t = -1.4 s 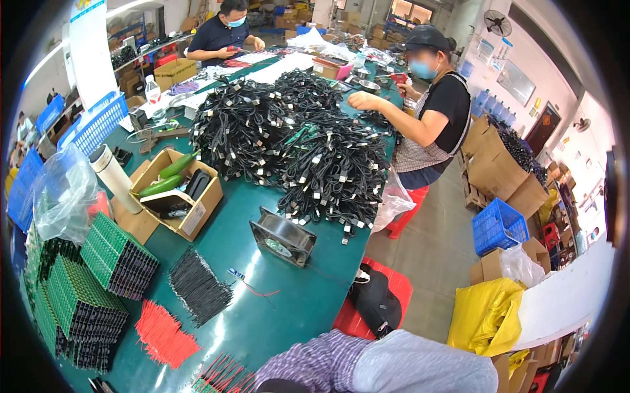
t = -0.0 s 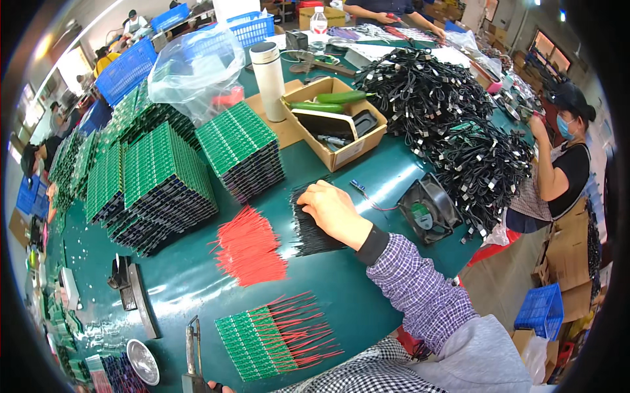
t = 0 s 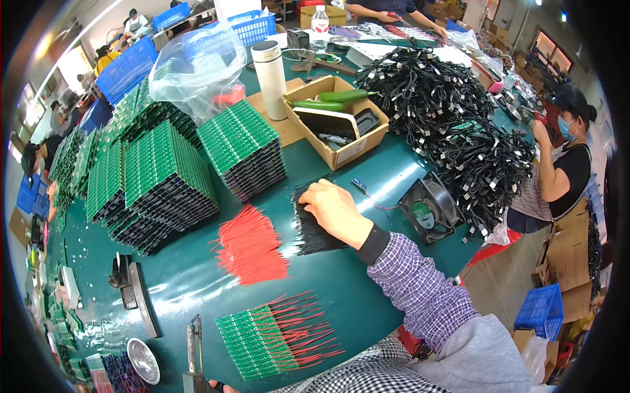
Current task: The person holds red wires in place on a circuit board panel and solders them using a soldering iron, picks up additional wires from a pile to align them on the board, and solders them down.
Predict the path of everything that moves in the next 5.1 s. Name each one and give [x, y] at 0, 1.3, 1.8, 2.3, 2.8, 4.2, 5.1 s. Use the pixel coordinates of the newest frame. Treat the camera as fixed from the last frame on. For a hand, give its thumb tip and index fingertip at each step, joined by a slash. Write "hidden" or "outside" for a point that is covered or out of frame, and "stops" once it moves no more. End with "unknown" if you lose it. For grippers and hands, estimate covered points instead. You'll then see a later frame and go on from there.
soldering gun with dark green body: [195, 372] [219, 374] [231, 375] [223, 379] [217, 376] [246, 366] [247, 367]
small bunch of black wires: hidden hidden [308, 237] [308, 237] [292, 299] [276, 307] [277, 307]
left hand: [228, 387]/[222, 386] [245, 382]/[228, 375] [252, 380]/[237, 376] [248, 383]/[229, 378] [248, 388]/[220, 379] [262, 378]/[252, 376] [262, 380]/[253, 378]
right hand: [308, 207]/[304, 201] [320, 209]/[310, 207] [321, 254]/[320, 253] [322, 257]/[320, 255] [283, 289]/[272, 287] [275, 317]/[259, 310] [275, 317]/[260, 310]

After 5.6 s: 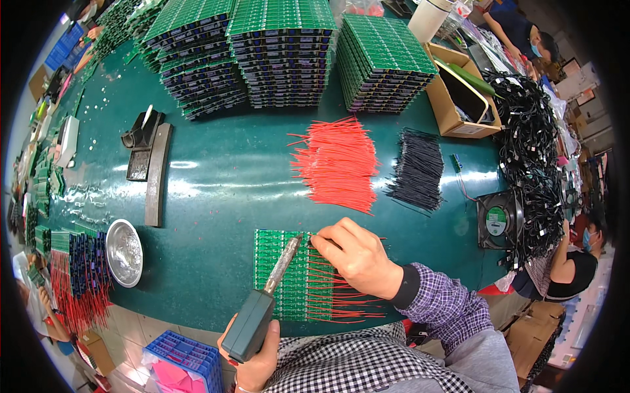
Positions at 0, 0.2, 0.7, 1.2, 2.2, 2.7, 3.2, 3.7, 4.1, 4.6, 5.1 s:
soldering gun with dark green body: [259, 304] [260, 303] [262, 301] [257, 304] [207, 317] [263, 308] [258, 311] [255, 314] [261, 314] [265, 312] [258, 317]
small bunch of black wires: [340, 243] [340, 243] [340, 243] [340, 244] [339, 248] [340, 250] [339, 249] [342, 251] stops
left hand: [272, 324]/[259, 318] [274, 323]/[259, 317] [276, 322]/[264, 315] [274, 324]/[261, 317] [228, 338]/[202, 321] [276, 328]/[264, 321] [273, 330]/[260, 325] [273, 336]/[254, 320] [272, 334]/[254, 322] [277, 333]/[266, 326] [273, 337]/[257, 326]

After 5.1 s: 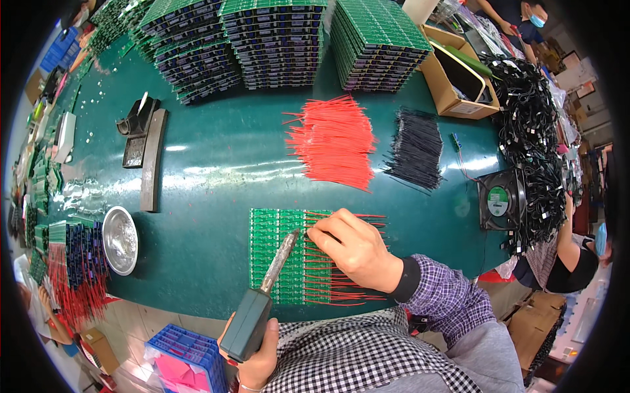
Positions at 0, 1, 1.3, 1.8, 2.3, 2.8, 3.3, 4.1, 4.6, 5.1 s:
soldering gun with dark green body: [255, 303] [261, 304] [262, 303] [256, 307] [257, 310] [261, 309] [260, 311] [257, 314] [262, 314] [263, 314]
small bunch of black wires: [337, 235] [337, 240] [337, 240] [337, 241] [337, 247] [337, 247] [337, 247] [338, 253] stops
left hand: [271, 323]/[255, 312] [275, 324]/[262, 316] [275, 326]/[264, 317] [272, 326]/[256, 317] [273, 330]/[260, 323] [275, 329]/[264, 322] [275, 329]/[261, 319] [274, 334]/[257, 322] [275, 336]/[264, 328] [276, 335]/[266, 327]
right hand: [326, 246]/[315, 231] [326, 251]/[317, 239] [326, 252]/[316, 239] [325, 252]/[317, 240] [328, 259]/[314, 245] [326, 260]/[315, 247] [326, 260]/[315, 247] [327, 265]/[316, 252] stops

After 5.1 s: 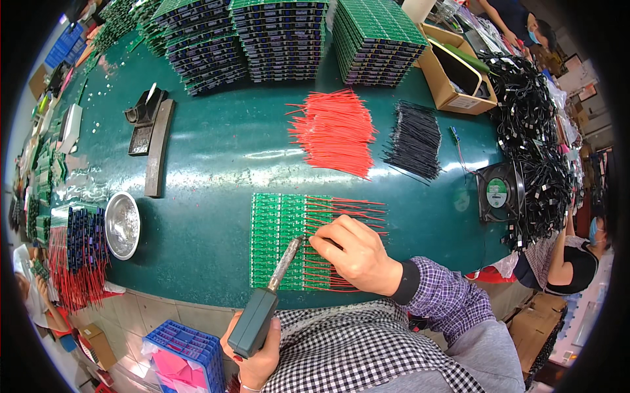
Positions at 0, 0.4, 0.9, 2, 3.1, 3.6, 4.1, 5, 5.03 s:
soldering gun with dark green body: [262, 302] [257, 303] [262, 302] [257, 307] [259, 309] [258, 309] [257, 311] stops

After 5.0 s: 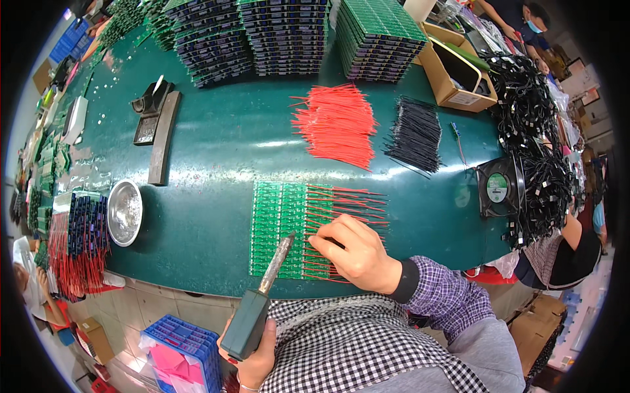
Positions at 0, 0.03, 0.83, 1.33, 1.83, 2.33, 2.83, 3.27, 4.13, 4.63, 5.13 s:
soldering gun with dark green body: [254, 303] [254, 303] [258, 304] [255, 307] [257, 309] [261, 308] [252, 312] [230, 303] [232, 284] [240, 249] [248, 228]
small bunch of black wires: [338, 241] [338, 241] [338, 242] [338, 242] [338, 246] [339, 247] [340, 245] [351, 222] stops
left hand: [272, 321]/[255, 316] [271, 321]/[255, 316] [272, 324]/[260, 316] [270, 325]/[257, 317] [270, 328]/[259, 320] [273, 328]/[263, 320] [267, 329]/[253, 324] [258, 318]/[242, 305] [254, 308]/[228, 299] [244, 293]/[228, 284] [253, 292]/[228, 285]
right hand: [327, 252]/[315, 239] [327, 252]/[315, 240] [326, 252]/[316, 241] [326, 251]/[316, 240] [326, 256]/[316, 246] [326, 255]/[316, 245] [324, 256]/[316, 246] [343, 260]/[337, 248] [402, 140]/[406, 139] [402, 139]/[404, 132] [401, 147]/[403, 138]

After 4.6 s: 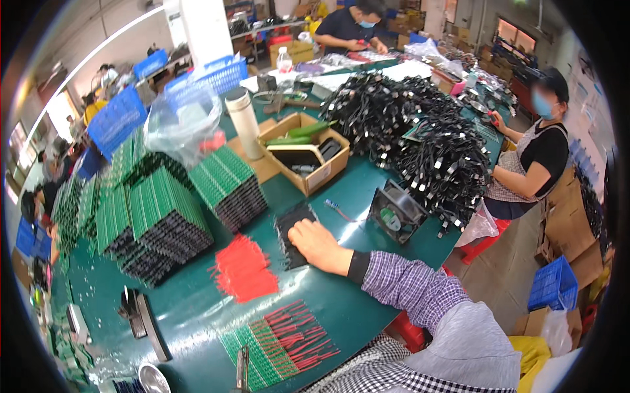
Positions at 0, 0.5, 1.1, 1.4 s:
soldering gun with dark green body: [242, 378] [237, 363] [238, 377] outside
small bunch of black wires: [293, 241] [289, 243] [290, 262] [292, 265]
right hand: [298, 243]/[295, 238] [297, 253]/[292, 248] [304, 286]/[304, 281] [308, 286]/[306, 281]

